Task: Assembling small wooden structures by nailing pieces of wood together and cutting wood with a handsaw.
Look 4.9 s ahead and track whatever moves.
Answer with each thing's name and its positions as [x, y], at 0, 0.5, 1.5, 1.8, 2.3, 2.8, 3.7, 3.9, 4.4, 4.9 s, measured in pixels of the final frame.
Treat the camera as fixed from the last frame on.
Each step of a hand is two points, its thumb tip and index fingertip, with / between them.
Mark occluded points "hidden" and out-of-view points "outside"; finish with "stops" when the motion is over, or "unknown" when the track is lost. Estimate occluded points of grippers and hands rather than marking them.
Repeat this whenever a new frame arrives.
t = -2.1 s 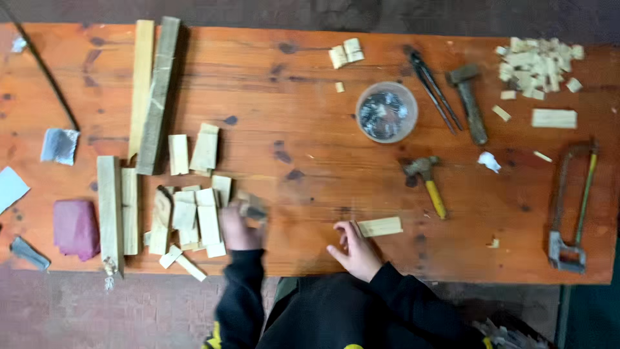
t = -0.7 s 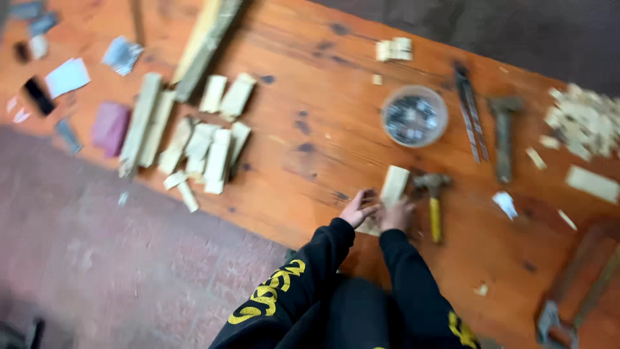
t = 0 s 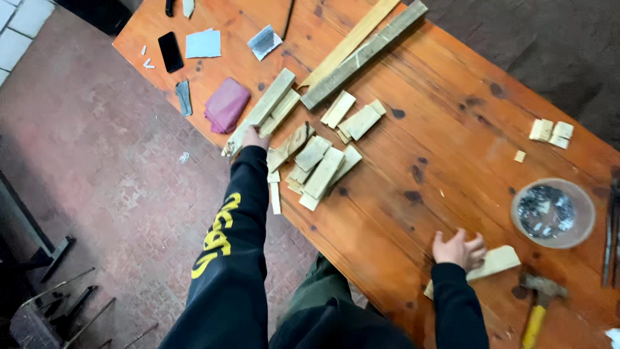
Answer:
short flat pale wood slat: [430, 289] [430, 289] [430, 289] [430, 289] [430, 289] [430, 289] [438, 297] [439, 296] [472, 250] [474, 231]
short thick pale wood block: [490, 264] [490, 264] [498, 267] [495, 269] [508, 281] stops
medium pale plank with a rough knotted end: [260, 111] [258, 104] [473, 236] [466, 256] [464, 262] [458, 266] [449, 257] [450, 259] [448, 254] [456, 264]
left hand: [272, 133]/[260, 125] [253, 129]/[242, 111] [435, 253]/[425, 232] [434, 272]/[422, 249] [427, 273]/[419, 244] [418, 334]/[437, 331] [414, 303]/[417, 293] [417, 297]/[421, 281] [415, 290]/[428, 266] [421, 306]/[435, 278]
right hand: [440, 233]/[459, 231] [367, 178]/[375, 165] [456, 257]/[463, 250] [465, 284]/[469, 269] [460, 314]/[473, 293] outside/[452, 334] [452, 328]/[459, 318] [456, 326]/[465, 314] [491, 280]/[502, 269] [493, 256]/[502, 247]

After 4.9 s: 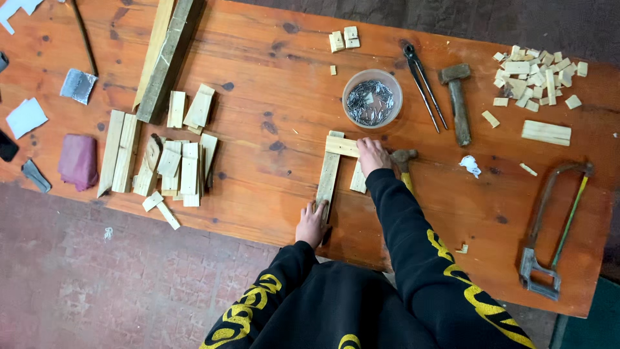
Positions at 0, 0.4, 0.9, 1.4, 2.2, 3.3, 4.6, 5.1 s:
left hand: [329, 228]/[325, 200] [328, 225]/[324, 198] [329, 224]/[326, 198] [329, 223]/[328, 199] [335, 221]/[318, 192] [332, 223]/[320, 196] [335, 217]/[316, 192] [336, 214]/[314, 194]
right hand: [359, 158]/[359, 147] [360, 162]/[382, 150] [357, 162]/[367, 138] [359, 158]/[365, 141] [350, 171]/[377, 151] [355, 164]/[371, 142] [350, 161]/[367, 137] [354, 157]/[361, 140]

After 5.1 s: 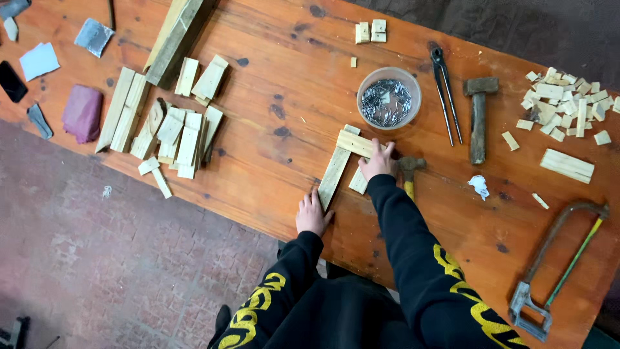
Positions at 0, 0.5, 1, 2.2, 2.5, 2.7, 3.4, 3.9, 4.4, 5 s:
short flat pale wood slat: [360, 145] [360, 153] [325, 147] [97, 102] [101, 95] [155, 69] [319, 101] [359, 142] [363, 156] [363, 136]
short thick pale wood block: [363, 174] [364, 177] [332, 173] [123, 130] [129, 118] stops
medium pale plank with a rough knotted end: [332, 174] [332, 175] [318, 161] [124, 119] [123, 120] [110, 118] [115, 122] stops
long thick weathered grey beam: [184, 29] [184, 29] [184, 29] [184, 29] [184, 29] [184, 29] [190, 5] [250, 83] [319, 194] [337, 189]
left hand: [333, 214]/[314, 190] [328, 211]/[317, 194] [309, 200]/[300, 182] [119, 151]/[102, 136] [123, 141]/[106, 136] [134, 90]/[122, 88] [200, 31]/[184, 15] [256, 115]/[241, 105] [321, 213]/[307, 199] [340, 213]/[323, 198]
right hand: [362, 159]/[373, 142] [357, 167]/[373, 149] [327, 164]/[339, 149] [106, 119]/[113, 96] [107, 111]/[119, 94] [152, 87]/[171, 72] [303, 112]/[327, 109] [343, 152]/[367, 155] [357, 172]/[377, 160] [366, 150]/[374, 130]

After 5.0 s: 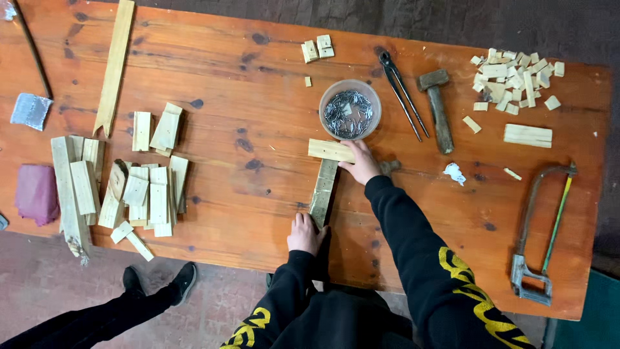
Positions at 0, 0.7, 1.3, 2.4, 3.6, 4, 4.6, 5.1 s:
short flat pale wood slat: [332, 151] [348, 134] [337, 148] stops
long thick weathered grey beam: [319, 213] [328, 191] [325, 199] [323, 204] stops
left hand: [328, 231]/[308, 220] [341, 201]/[322, 177] [344, 197]/[322, 178] [353, 170]/[353, 150] [342, 156]/[335, 131] [342, 155]/[336, 131] [341, 154]/[334, 130] [342, 151]/[338, 147]
right hand: [339, 164]/[341, 143] [355, 148]/[360, 127] [345, 161]/[346, 139] [344, 104]/[347, 104] [344, 146]/[342, 146] [341, 146]/[340, 147] stops

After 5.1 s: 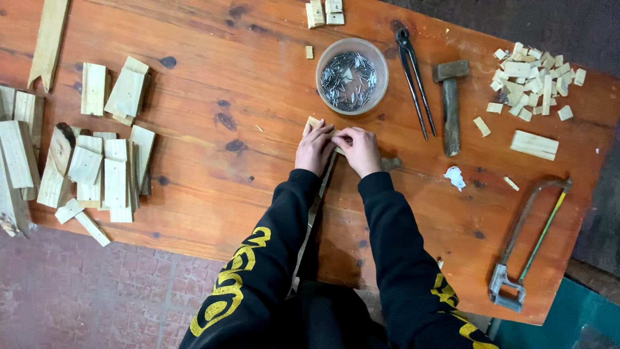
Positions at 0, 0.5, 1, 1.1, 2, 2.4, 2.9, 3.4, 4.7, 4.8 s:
ball-peen hammer with yellow handle: [390, 169] [390, 169] [401, 198] [404, 196] [366, 180] [350, 175] [348, 178] [346, 177] [338, 169] [340, 168]
left hand: [338, 142]/[335, 138] [340, 140]/[336, 138] [337, 143]/[334, 140] [337, 142]/[334, 140] [335, 141]/[332, 139] [334, 144]/[332, 140] [335, 143]/[330, 137] [343, 153]/[319, 121] [341, 154]/[309, 119] [342, 154]/[309, 120]
right hand: [334, 139]/[335, 137] [379, 220]/[411, 212] [376, 203]/[391, 198] [380, 202]/[396, 195] [350, 174]/[371, 165] [343, 172]/[364, 160] [345, 177]/[367, 166] [349, 176]/[371, 165] [344, 168]/[362, 155] [344, 168]/[364, 155]

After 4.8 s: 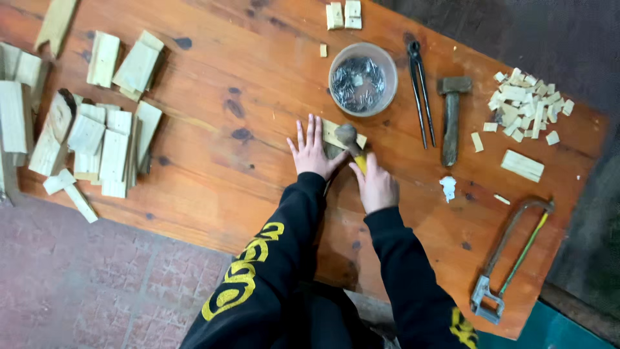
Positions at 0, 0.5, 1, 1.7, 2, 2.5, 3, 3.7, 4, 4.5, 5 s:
short flat pale wood slat: [339, 134] [337, 135] [339, 135] [340, 135] [341, 134] [337, 135] [342, 136] [340, 131] [339, 123] [345, 126] [384, 153]
long thick weathered grey beam: [326, 188] [326, 188] [326, 188] [326, 188] [326, 188] [326, 188] [326, 188] [334, 236] [337, 221] [332, 206] [336, 205]
ball-peen hammer with yellow handle: [359, 158] [364, 162] [358, 160] [358, 162] [360, 164] [369, 158] [392, 185] [382, 205] [380, 206] [385, 212] [385, 212]
left hand: [348, 154]/[319, 117] [349, 154]/[320, 117] [347, 153]/[320, 118] [345, 156]/[321, 121] [345, 154]/[321, 120] [347, 153]/[322, 122] [344, 149]/[324, 122] [346, 133]/[339, 135] [341, 125]/[334, 123] [324, 213]/[309, 189] [322, 210]/[319, 181]
right hand: [349, 167]/[369, 156] [355, 169]/[377, 156] [348, 167]/[369, 154] [352, 172]/[368, 157] [353, 170]/[372, 157] [359, 166]/[381, 152] [377, 187]/[396, 184] [374, 212]/[388, 209] [368, 211]/[383, 211] [296, 253]/[305, 229] [356, 226]/[383, 217]

